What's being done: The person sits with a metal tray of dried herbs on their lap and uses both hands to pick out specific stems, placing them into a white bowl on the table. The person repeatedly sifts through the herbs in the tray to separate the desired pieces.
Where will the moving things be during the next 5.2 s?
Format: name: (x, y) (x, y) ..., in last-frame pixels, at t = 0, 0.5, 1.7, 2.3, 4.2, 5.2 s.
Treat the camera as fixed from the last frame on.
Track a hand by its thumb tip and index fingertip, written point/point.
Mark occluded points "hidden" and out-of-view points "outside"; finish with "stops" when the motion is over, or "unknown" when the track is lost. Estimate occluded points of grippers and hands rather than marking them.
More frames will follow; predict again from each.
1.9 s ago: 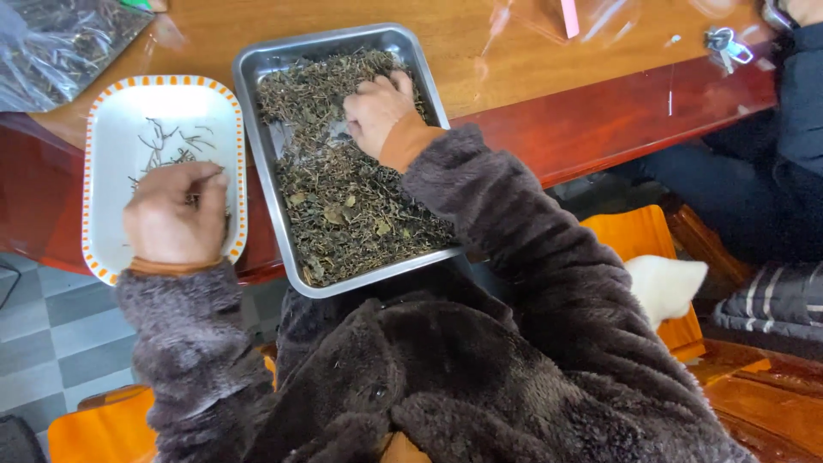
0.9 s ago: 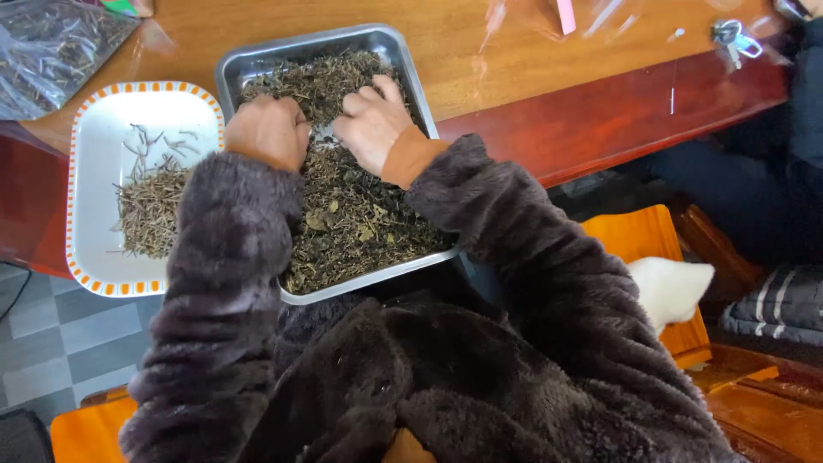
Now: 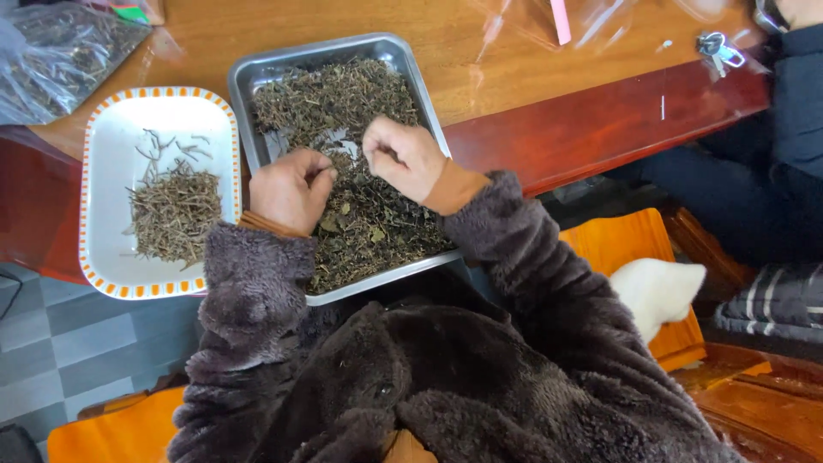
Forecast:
thin dried herb stem: (369, 159) (354, 174) (358, 180) (201, 173) hidden hidden
left hand: (332, 170)/(328, 165) (345, 182)/(350, 176) (353, 181)/(349, 179) (199, 180)/(191, 169) unknown
right hand: (370, 154)/(368, 156) (376, 161)/(360, 159) (368, 183)/(375, 181) (385, 158)/(382, 129) (398, 159)/(399, 137) (384, 144)/(373, 146)

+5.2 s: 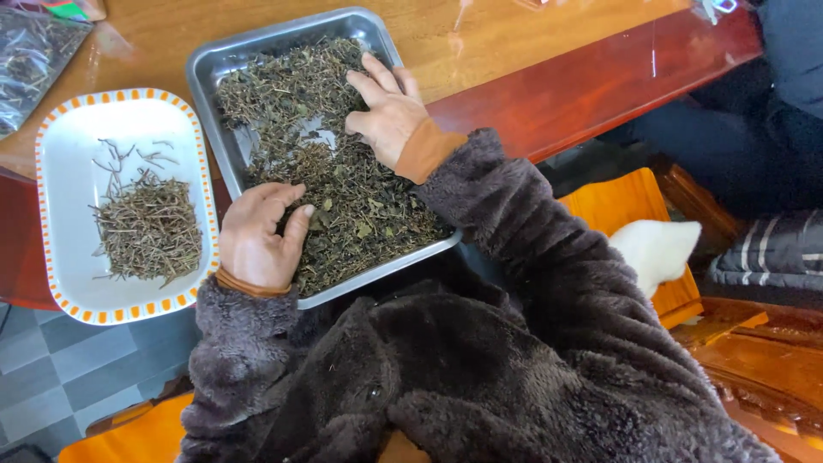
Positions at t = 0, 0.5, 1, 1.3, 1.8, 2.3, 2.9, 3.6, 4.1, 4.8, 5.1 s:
thin dried herb stem: hidden (357, 140) (339, 167) (336, 171) (335, 174) hidden hidden hidden hidden hidden hidden
left hand: (307, 204)/(299, 184) (313, 195)/(306, 177) (336, 183)/(321, 164) (337, 180)/(326, 172) (322, 174)/(323, 179) (219, 193)/(214, 196) (119, 232)/(112, 222) (121, 222)/(89, 204) (265, 187)/(277, 180) (318, 174)/(316, 168) (334, 173)/(332, 171)
right hand: (367, 133)/(356, 137) (366, 140)/(364, 140) (347, 164)/(342, 162) (344, 169)/(337, 166) (346, 171)/(340, 169) (399, 136)/(384, 137) (322, 135)/(308, 143) (372, 130)/(384, 151) (385, 158)/(388, 163) (385, 146)/(401, 163) (381, 149)/(381, 162)

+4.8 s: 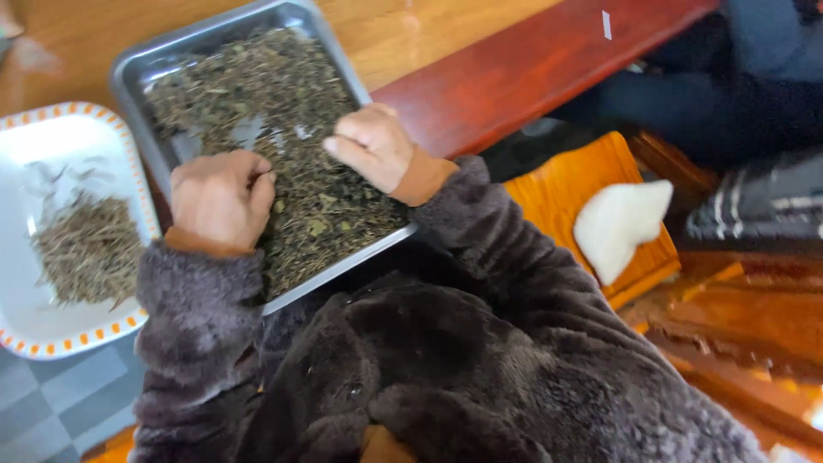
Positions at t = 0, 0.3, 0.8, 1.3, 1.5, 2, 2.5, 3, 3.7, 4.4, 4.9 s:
left hand: (265, 175)/(262, 169) (279, 173)/(277, 171) (279, 166)/(276, 156) (277, 169)/(277, 160) (290, 175)/(281, 165) (312, 193)/(300, 176) (255, 187)/(254, 196) (54, 255)/(42, 252) (166, 197)/(166, 199) (245, 173)/(243, 163) (247, 176)/(246, 166)
right hand: (325, 139)/(346, 156) (318, 143)/(321, 156) (323, 147)/(319, 155) (319, 152)/(317, 158) (317, 158)/(319, 162) (306, 182)/(321, 189) (300, 146)/(306, 149) (276, 118)/(276, 130) (285, 117)/(281, 126) (268, 145)/(279, 143) (266, 134)/(273, 135)

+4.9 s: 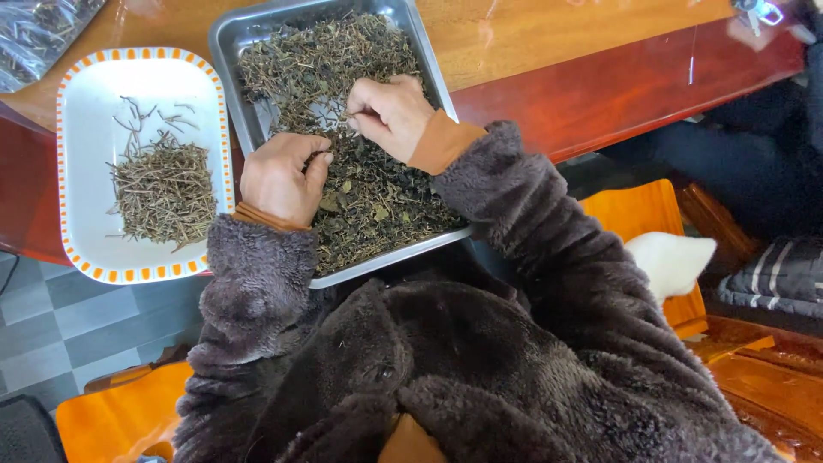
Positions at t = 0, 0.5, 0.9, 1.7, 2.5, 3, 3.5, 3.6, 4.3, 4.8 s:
small dried herb sprig: (347, 121) (352, 139) (356, 141) (350, 141) (359, 149) (355, 146) (361, 161) (362, 162) (360, 165) (349, 153)
left hand: (325, 152)/(327, 143) (340, 148)/(337, 132) (353, 142)/(353, 139) (325, 136)/(331, 145) (335, 147)/(351, 154) (341, 152)/(349, 139) (362, 161)/(359, 150) (362, 162)/(359, 150) (362, 161)/(359, 158) (354, 152)/(352, 156)
right hand: (352, 116)/(359, 119) (359, 136)/(357, 137) (357, 143)/(354, 149) (362, 140)/(356, 138) (368, 151)/(367, 144) (377, 147)/(362, 129) (368, 162)/(354, 154) (367, 165)/(354, 156) (364, 172)/(356, 160) (367, 166)/(344, 151)

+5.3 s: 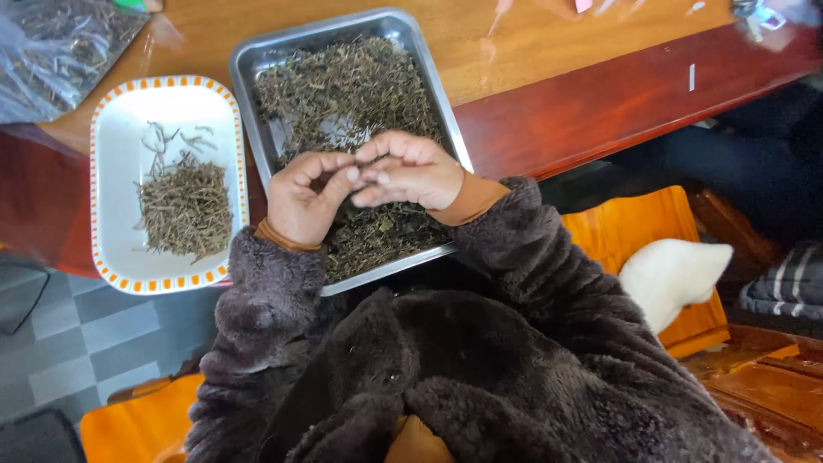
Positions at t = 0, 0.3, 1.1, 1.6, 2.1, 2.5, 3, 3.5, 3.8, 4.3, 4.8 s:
small dried herb sprig: (359, 168) (367, 175) (368, 176) (367, 173) (363, 175) (369, 183) (337, 171) (255, 167) (169, 187) hidden hidden
left hand: (356, 164)/(353, 157) (367, 173)/(363, 168) (366, 174)/(361, 168) (363, 171)/(360, 171) (357, 166)/(353, 172) (374, 184)/(365, 178) (344, 169)/(337, 173) (254, 165)/(245, 168) (167, 191)/(160, 192) (163, 206)/(158, 192) (161, 195)/(124, 171)
right hand: (377, 173)/(355, 154) (374, 182)/(354, 154) (376, 179)/(354, 149) (379, 160)/(357, 144) (375, 177)/(357, 154) (376, 184)/(362, 161) (385, 176)/(384, 169) (380, 206)/(394, 202) (389, 204)/(400, 209) (401, 168)/(406, 177) (401, 149)/(392, 160)

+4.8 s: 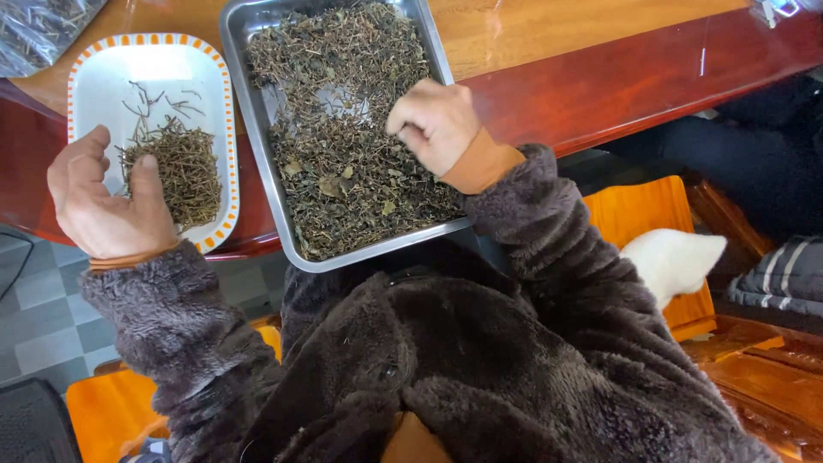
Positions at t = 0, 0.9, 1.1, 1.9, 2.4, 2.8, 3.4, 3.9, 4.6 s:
thin dried herb stem: hidden hidden hidden (347, 110) (333, 108) (316, 102) (345, 120) (326, 110) (189, 125)
left hand: (146, 159)/(104, 131) (317, 105)/(319, 99) (313, 106)/(330, 65) (345, 116)/(348, 110) (325, 111)/(329, 102) (313, 108)/(311, 95) (335, 126)/(338, 115) (324, 113)/(321, 121) (178, 122)/(175, 130)
right hand: (402, 122)/(393, 133) (403, 127)/(402, 139) (406, 130)/(405, 140) (393, 125)/(391, 120) (365, 94)/(362, 100) (365, 132)/(364, 130) (355, 121)/(356, 122) (382, 76)/(384, 79) (394, 97)/(390, 102)

